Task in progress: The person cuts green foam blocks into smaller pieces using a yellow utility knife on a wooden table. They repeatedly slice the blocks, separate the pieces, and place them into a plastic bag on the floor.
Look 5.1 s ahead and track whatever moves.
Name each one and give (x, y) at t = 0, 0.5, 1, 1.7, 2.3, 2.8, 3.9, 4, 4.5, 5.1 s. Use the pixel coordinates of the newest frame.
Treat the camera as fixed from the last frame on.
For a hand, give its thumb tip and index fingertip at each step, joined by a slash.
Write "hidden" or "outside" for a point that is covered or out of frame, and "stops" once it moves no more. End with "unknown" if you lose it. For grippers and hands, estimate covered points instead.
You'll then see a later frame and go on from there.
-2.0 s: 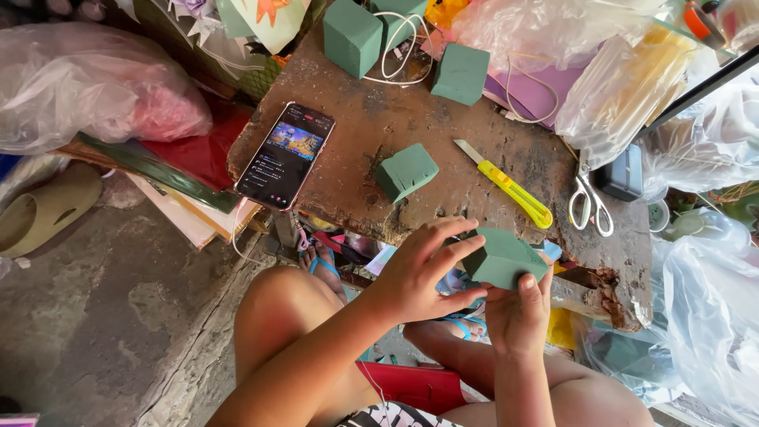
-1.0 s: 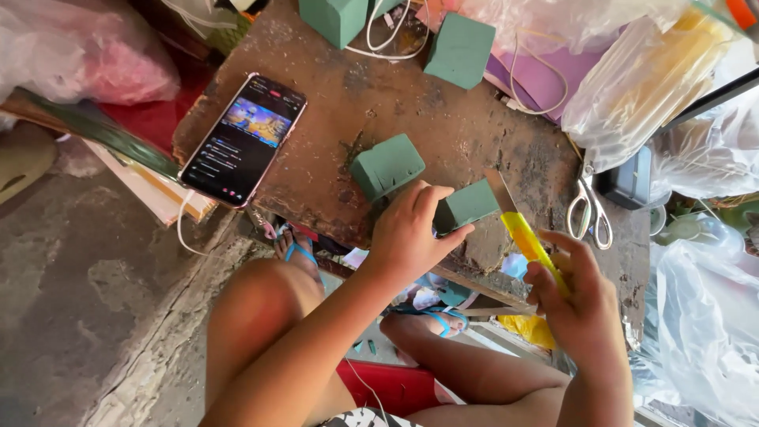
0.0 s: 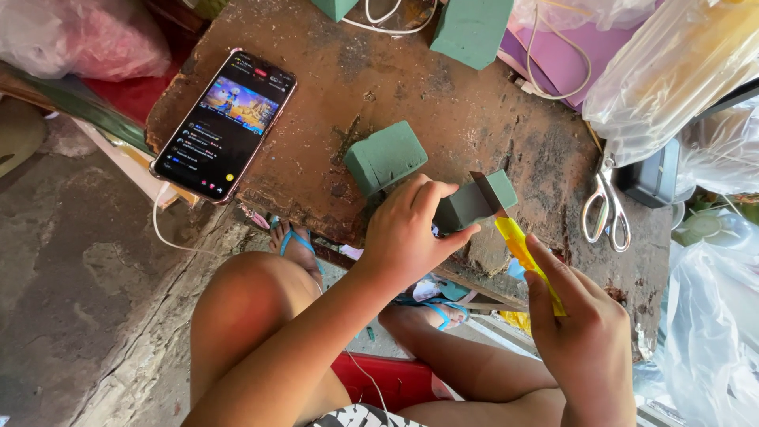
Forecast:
yellow utility knife: (517, 243) (503, 258) (532, 254) (449, 255) (458, 256) (422, 248) (417, 235) (402, 220) (380, 191) (378, 189)
green foam block: (472, 203) (484, 207) (412, 175) stops
green foam block: (385, 158) (385, 158) (389, 157) (368, 176) (362, 169) (369, 189) (339, 150) (338, 150) (343, 158) (343, 159)
left hand: (478, 222)/(450, 190) (494, 220)/(466, 180) (394, 194)/(364, 135) (361, 199)/(337, 165) (361, 203)/(337, 161) (365, 219)/(340, 164) (329, 160)/(311, 145) (336, 169)/(313, 150) (343, 175)/(306, 155) (341, 174)/(305, 155)
right hand: (536, 278)/(532, 241) (517, 279)/(511, 243) (538, 285)/(548, 243) (467, 288)/(480, 248) (473, 293)/(488, 253) (448, 280)/(449, 238) (440, 266)/(441, 225) (430, 252)/(429, 210) (412, 218)/(400, 179) (415, 218)/(392, 184)

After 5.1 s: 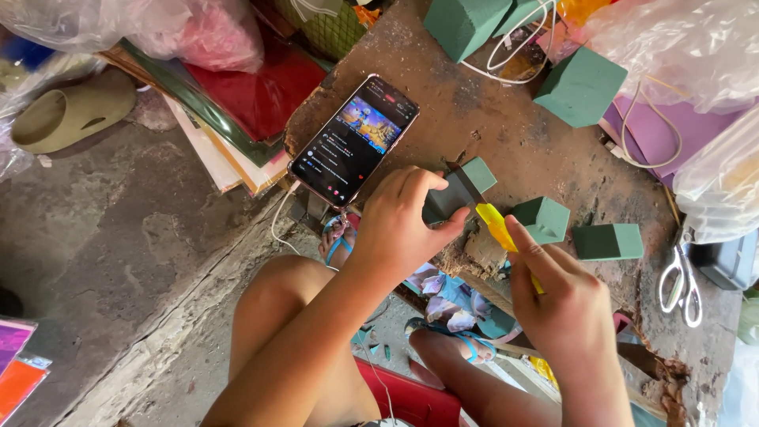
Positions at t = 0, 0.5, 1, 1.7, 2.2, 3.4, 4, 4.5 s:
yellow utility knife: (498, 228) (566, 252) (565, 198) (580, 206) (560, 201) (530, 388) (534, 381) (532, 381)
green foam block: (457, 191) (443, 200) (425, 173) (476, 181) (460, 196) stops
small green foam piece: hidden (486, 193) (486, 193) (506, 208) (492, 226) (493, 305) (496, 315) (496, 321)
left hand: (464, 207)/(440, 185) (421, 188)/(417, 166) (466, 158)/(449, 142) (511, 180)/(487, 160) (471, 247)/(514, 201) (492, 280)/(524, 287) (498, 291)/(509, 296) (499, 299)/(511, 300)
right hand: (519, 259)/(506, 224) (562, 283)/(583, 243) (538, 235)/(572, 200) (554, 256)/(588, 236) (556, 235)/(577, 211) (540, 418)/(548, 387) (542, 410)/(548, 384) (545, 412)/(549, 388)

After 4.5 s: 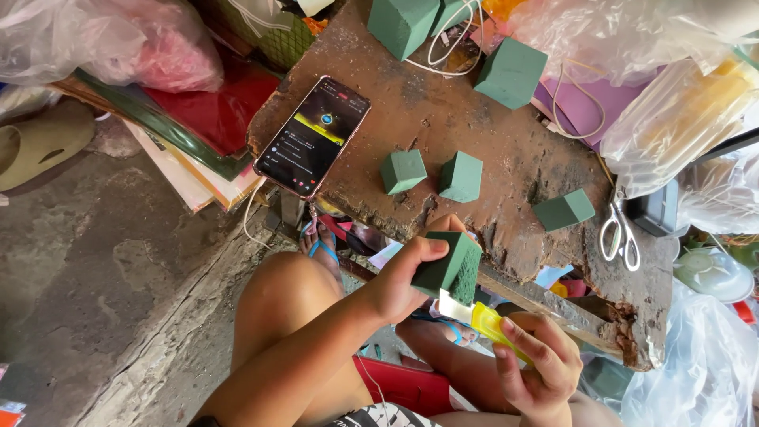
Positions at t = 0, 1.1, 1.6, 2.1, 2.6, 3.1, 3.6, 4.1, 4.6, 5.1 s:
yellow utility knife: (490, 323) (581, 312) (519, 325) (550, 280) (533, 204) stops
green foam block: (461, 177) (461, 177) (461, 177) (461, 177) (461, 177) (577, 207) outside hidden hidden hidden
small green foam piece: (563, 210) (563, 210) (563, 210) (563, 210) (563, 210) (684, 306) outside hidden hidden hidden
green foam block: (403, 171) (403, 171) (403, 171) (403, 171) (403, 171) (389, 137) (608, 266) (724, 401) (742, 363) hidden
small green foam piece: (447, 267) (456, 284) (458, 292) (433, 238) (414, 165) (423, 174) (643, 331) outside (707, 381) hidden
left hand: (446, 245)/(458, 249) (456, 264)/(480, 269) (460, 264)/(479, 278) (440, 227)/(442, 204) (437, 165)/(421, 131) (427, 186)/(417, 155) (603, 342)/(596, 280) outside (615, 411)/(647, 396) (513, 133)/(527, 105)
right hand: (502, 345)/(504, 324) (587, 336)/(579, 318) (542, 339)/(527, 309) (556, 300)/(556, 267) (448, 190)/(476, 140) (543, 209)/(595, 175) outside outside/(719, 392) (735, 354)/outside (530, 247)/(545, 228)

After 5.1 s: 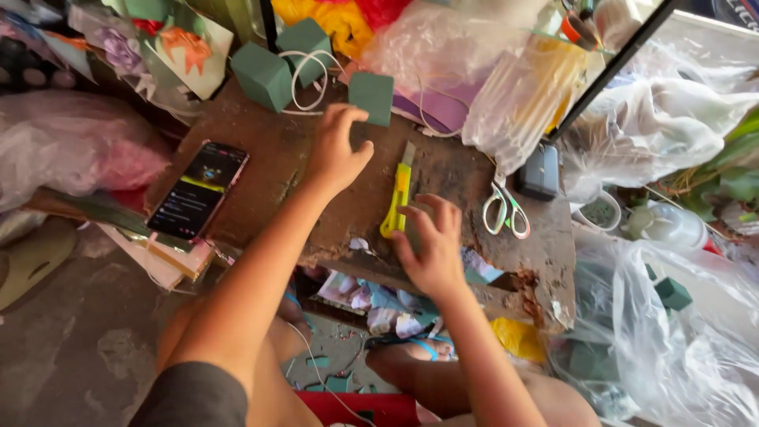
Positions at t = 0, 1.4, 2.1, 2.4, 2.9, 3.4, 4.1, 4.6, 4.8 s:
yellow utility knife: (398, 196) (382, 187) (331, 194) (296, 189) (277, 183) (277, 189) (274, 198) (273, 212) (272, 218)
large green foam block: (371, 97) (312, 194) (323, 195) stops
left hand: (366, 143)/(364, 118) (318, 231)/(285, 169) (323, 228)/(291, 188) (327, 227)/(292, 187) (326, 227)/(292, 188) (325, 228)/(291, 188) (327, 231)/(290, 189) (326, 227)/(288, 189) (320, 226)/(284, 186)
right hand: (399, 233)/(406, 213) (381, 214)/(395, 201) (379, 225)/(371, 187) (365, 224)/(343, 192) (360, 219)/(336, 191) (370, 230)/(347, 204) (376, 247)/(355, 219) (378, 257)/(353, 232) (379, 260)/(353, 234)

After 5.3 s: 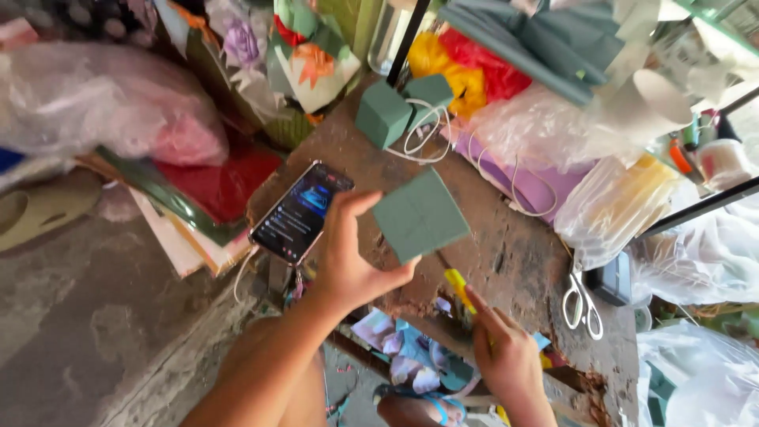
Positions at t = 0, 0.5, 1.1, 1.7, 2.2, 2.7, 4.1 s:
yellow utility knife: (460, 285) (514, 231) (514, 231) (526, 226) (428, 242) (415, 252) (634, 400)
large green foam block: (420, 216) (467, 285) (407, 244) (415, 239) (417, 243) (416, 241) (402, 216)
green foam block: hidden hidden (505, 260) (486, 241) (486, 241) (486, 241) (518, 285)
left hand: (414, 251)/(382, 196) (451, 321)/(457, 251) (426, 242)/(403, 221) (402, 261)/(391, 238) (407, 266)/(392, 238) (405, 262)/(392, 238) (485, 296)/(510, 283)
right hand: (480, 319)/(469, 286) (486, 275)/(486, 252) (510, 248)/(530, 231) (545, 277)/(558, 277) (469, 306)/(466, 276) (465, 310)/(451, 279) (604, 425)/(614, 395)

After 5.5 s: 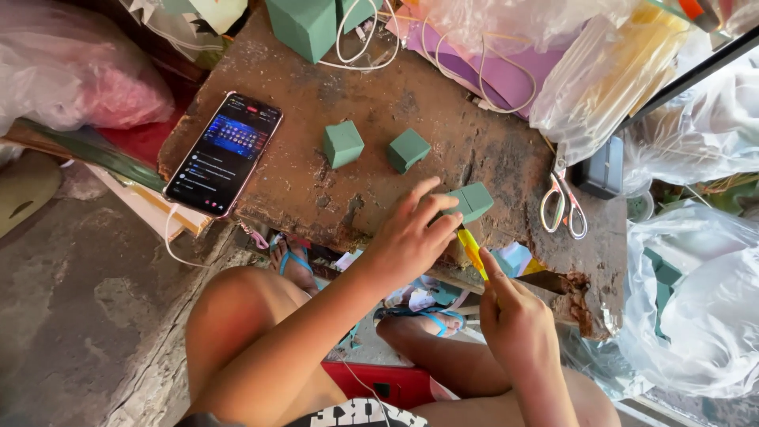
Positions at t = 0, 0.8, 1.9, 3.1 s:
yellow utility knife: (472, 251) (482, 252) (519, 214) (519, 214)
large green foam block: (343, 144) (343, 144) (346, 137) outside
green foam block: (465, 205) (406, 171) hidden hidden
small green foam piece: (408, 149) (408, 149) (376, 142) outside
small green foam piece: hidden (464, 206) (543, 182) hidden
clear plastic bag of foam pieces: (690, 297) (690, 297) (690, 297) outside
left hand: (454, 229)/(457, 218) (423, 190)/(400, 152) (372, 164)/(372, 127) (741, 364)/outside
right hand: (496, 294)/(486, 252) (500, 290)/(495, 249) (515, 183)/(539, 156) outside

